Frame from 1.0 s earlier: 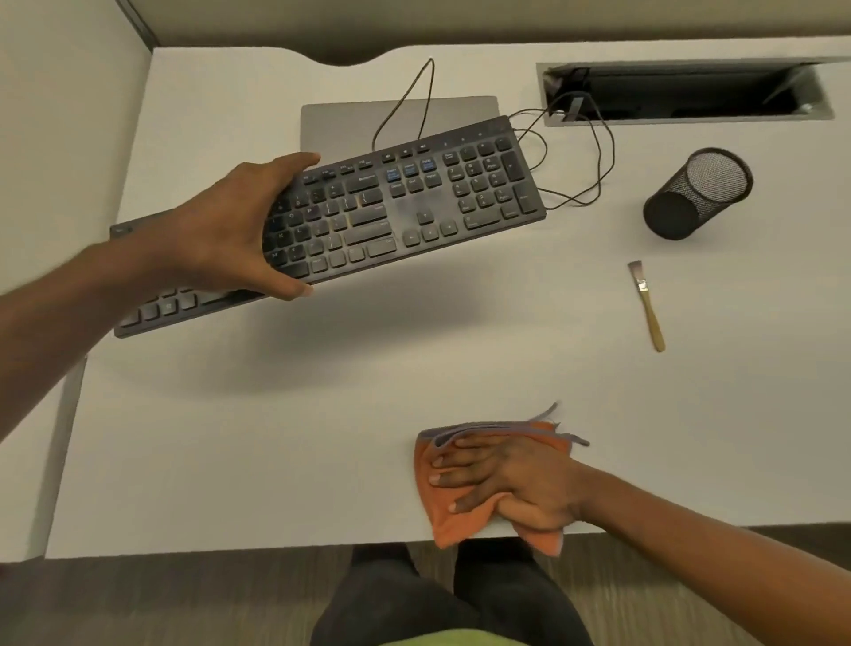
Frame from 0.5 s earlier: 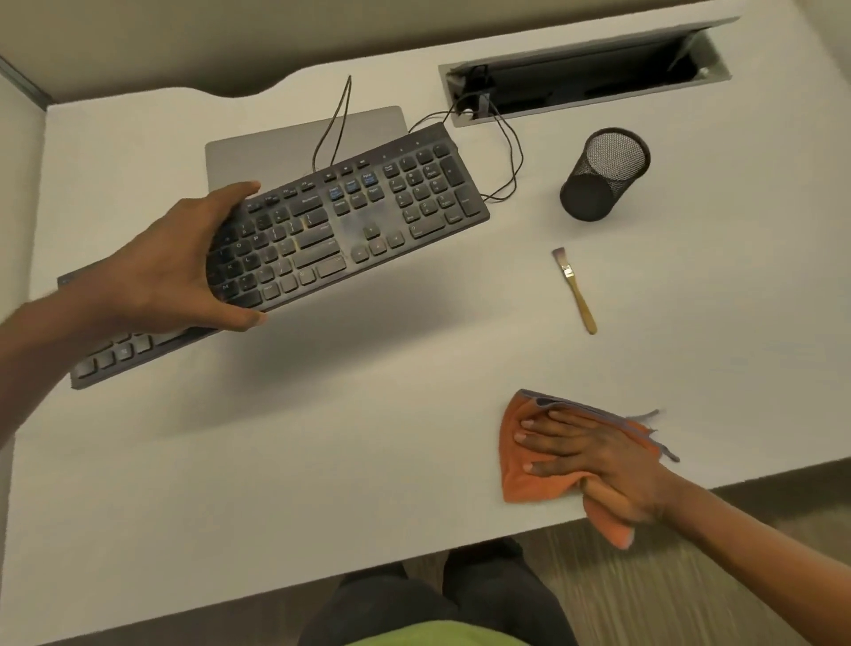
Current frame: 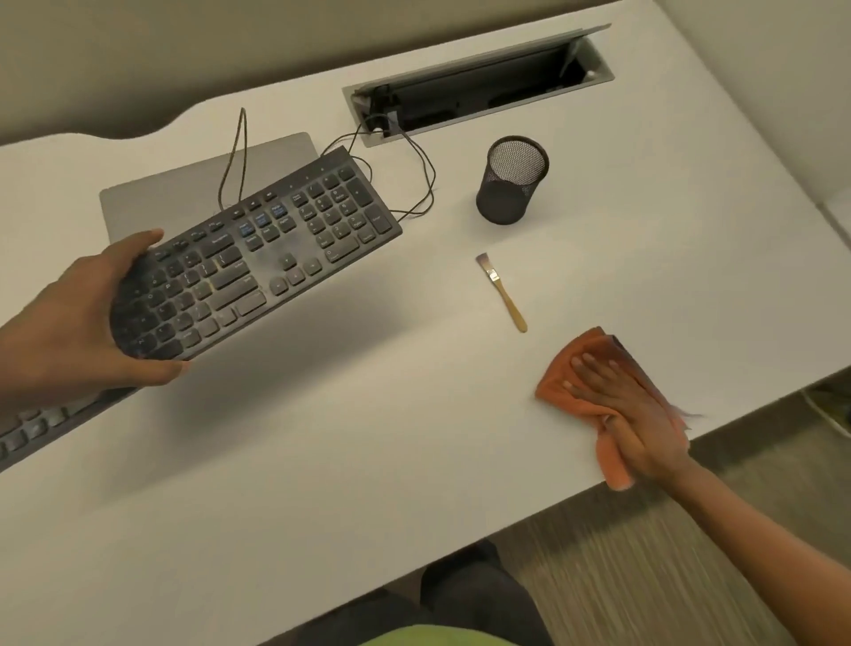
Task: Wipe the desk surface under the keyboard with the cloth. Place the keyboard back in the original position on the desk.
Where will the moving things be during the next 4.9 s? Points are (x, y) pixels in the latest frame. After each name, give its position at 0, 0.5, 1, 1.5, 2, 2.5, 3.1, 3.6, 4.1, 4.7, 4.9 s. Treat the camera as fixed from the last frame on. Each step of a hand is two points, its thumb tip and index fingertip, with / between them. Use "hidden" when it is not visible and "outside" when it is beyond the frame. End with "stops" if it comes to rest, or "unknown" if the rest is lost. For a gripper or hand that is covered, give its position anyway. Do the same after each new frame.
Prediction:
dark gray wired keyboard: (193, 293) (214, 331) (227, 372) (263, 376) (275, 377) (273, 376) (253, 369) stops
orange cloth: (614, 397) (622, 361) (612, 323) (614, 297) stops
left hand: (191, 379)/(178, 243) (214, 405)/(212, 268) (228, 434)/(226, 301) (271, 436)/(254, 315) (280, 430)/(263, 316) (276, 427)/(252, 318) (253, 416)/(230, 312) (254, 420)/(224, 314) (249, 383)/(216, 318) (299, 374)/(271, 336) (343, 375)/(318, 333)
right hand: (605, 405)/(571, 378) (595, 355)/(599, 312) (581, 324)/(583, 279) (582, 299)/(581, 254) (473, 316)/(487, 241) (353, 398)/(329, 291) (329, 385)/(306, 290) (330, 384)/(305, 292) (326, 385)/(308, 292) (365, 351)/(363, 298) (399, 336)/(398, 303)

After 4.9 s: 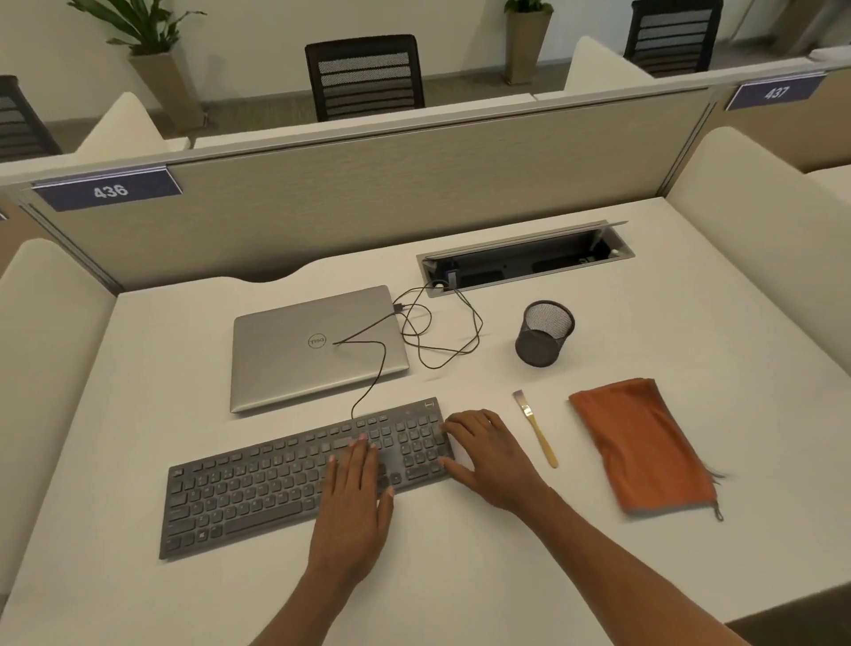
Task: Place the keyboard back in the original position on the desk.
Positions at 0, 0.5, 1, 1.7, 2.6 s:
small wooden-handled brush: (536, 428) (536, 428) (532, 413) (529, 395) (561, 292)
left hand: (388, 487)/(372, 445) (481, 479)/(465, 435) (522, 464)/(508, 425) stops
right hand: (440, 457)/(442, 427) (526, 430)/(525, 414) (530, 411)/(538, 397) (527, 417)/(529, 413) (571, 275)/(571, 273)

